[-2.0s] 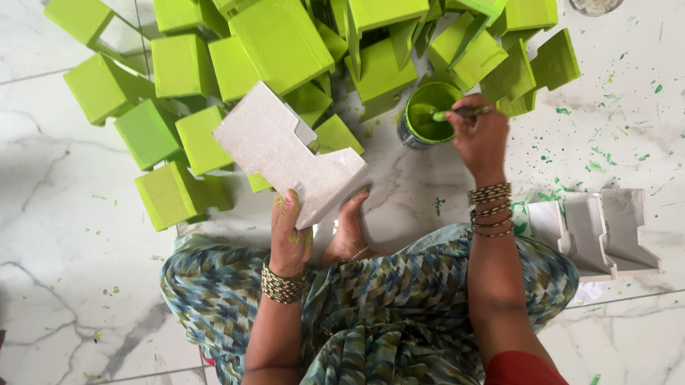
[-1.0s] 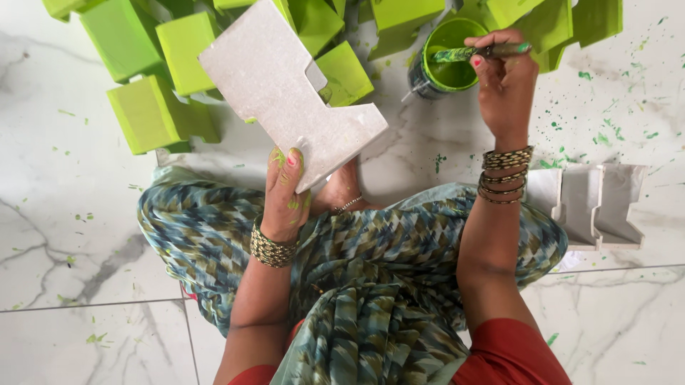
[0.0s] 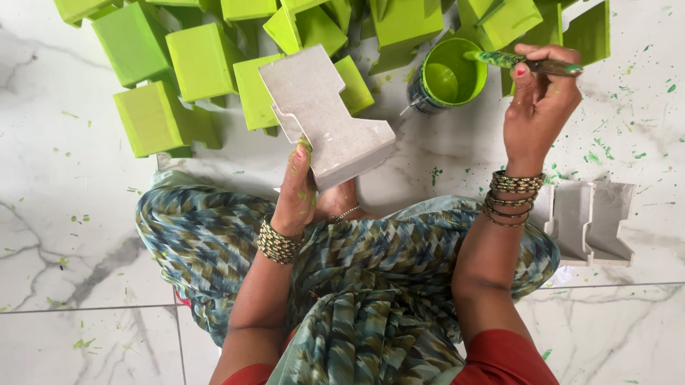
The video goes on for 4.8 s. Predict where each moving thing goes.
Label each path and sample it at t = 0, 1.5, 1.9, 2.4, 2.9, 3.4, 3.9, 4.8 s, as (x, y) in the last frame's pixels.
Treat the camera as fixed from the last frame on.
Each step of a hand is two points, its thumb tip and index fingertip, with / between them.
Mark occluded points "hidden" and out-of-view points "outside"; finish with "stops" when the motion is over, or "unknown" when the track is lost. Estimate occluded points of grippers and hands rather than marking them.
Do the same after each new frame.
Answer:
white wooden holder: (323, 120) (326, 104) (333, 118) (315, 104) (317, 98) (309, 88) (314, 84) (336, 85)
paintbrush with green paint: (524, 63) (544, 129) (566, 91) (588, 77) (600, 73) (616, 73) stops
left hand: (299, 147)/(323, 124) (322, 171)/(332, 120) (265, 154)/(323, 123) (265, 159)/(309, 124) (329, 147)/(324, 157) (310, 135)/(320, 123) (306, 124)/(315, 112) (326, 124)/(275, 40)
right hand: (520, 59)/(528, 59) (640, 121)/(677, 92) (680, 110)/(669, 100) (646, 78)/(684, 74) (596, 76)/(644, 60) (622, 70)/(668, 66) (666, 91)/outside (665, 87)/outside

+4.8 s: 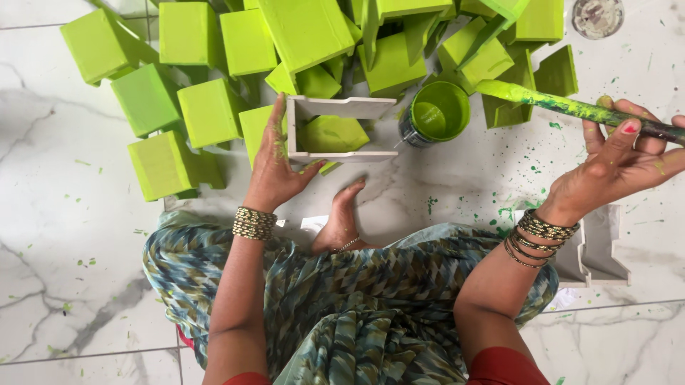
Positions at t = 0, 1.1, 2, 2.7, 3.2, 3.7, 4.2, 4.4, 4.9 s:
white wooden holder: (334, 129) (356, 153) (409, 187) (410, 189) (410, 191) (410, 192) (408, 191) (407, 190) (404, 182)
paintbrush with green paint: (586, 110) (578, 106) (541, 179) (544, 177) (545, 181) (543, 183) (539, 191) (539, 206) (539, 195)
left hand: (326, 164)/(278, 94) (355, 192)/(300, 134) (388, 218)/(376, 149) (387, 221)/(376, 149) (388, 223)/(377, 150) (389, 224)/(378, 152) (388, 224)/(376, 151) (389, 222)/(377, 150) (391, 219)/(362, 148)
right hand: (627, 121)/(678, 123) (658, 128)/(684, 120) (588, 179)/(625, 144) (583, 181)/(627, 151) (579, 188)/(623, 166) (568, 193)/(613, 171) (559, 199)/(610, 179) (560, 210)/(610, 184) (566, 203)/(613, 181)

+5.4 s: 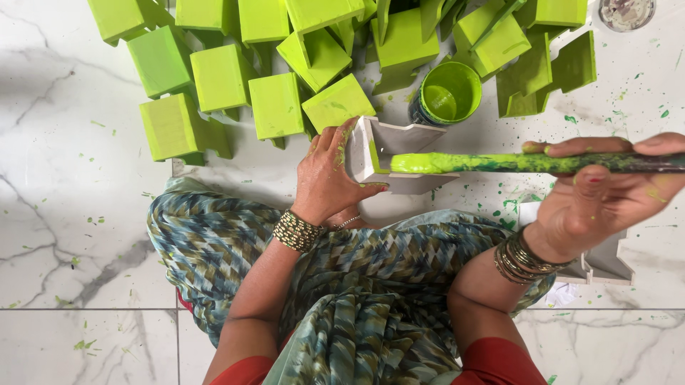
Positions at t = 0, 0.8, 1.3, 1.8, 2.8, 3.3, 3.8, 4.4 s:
white wooden holder: (396, 154) (399, 156) (402, 159) (408, 169) (408, 169) (406, 168) stops
paintbrush with green paint: (544, 164) (535, 170) (539, 166) (539, 149) (540, 158) (541, 153) (541, 158) (540, 151)
left hand: (383, 192)/(356, 118) (382, 192)/(365, 114) (386, 197)/(368, 118) (391, 202)/(377, 127) (391, 203)/(377, 128) (389, 200)/(372, 125) stops
right hand: (590, 170)/(637, 151) (578, 175)/(620, 152) (585, 168)/(636, 150) (582, 160)/(640, 146) (589, 165)/(640, 150) (590, 158)/(638, 145) (597, 161)/(643, 146) (602, 161)/(655, 147)

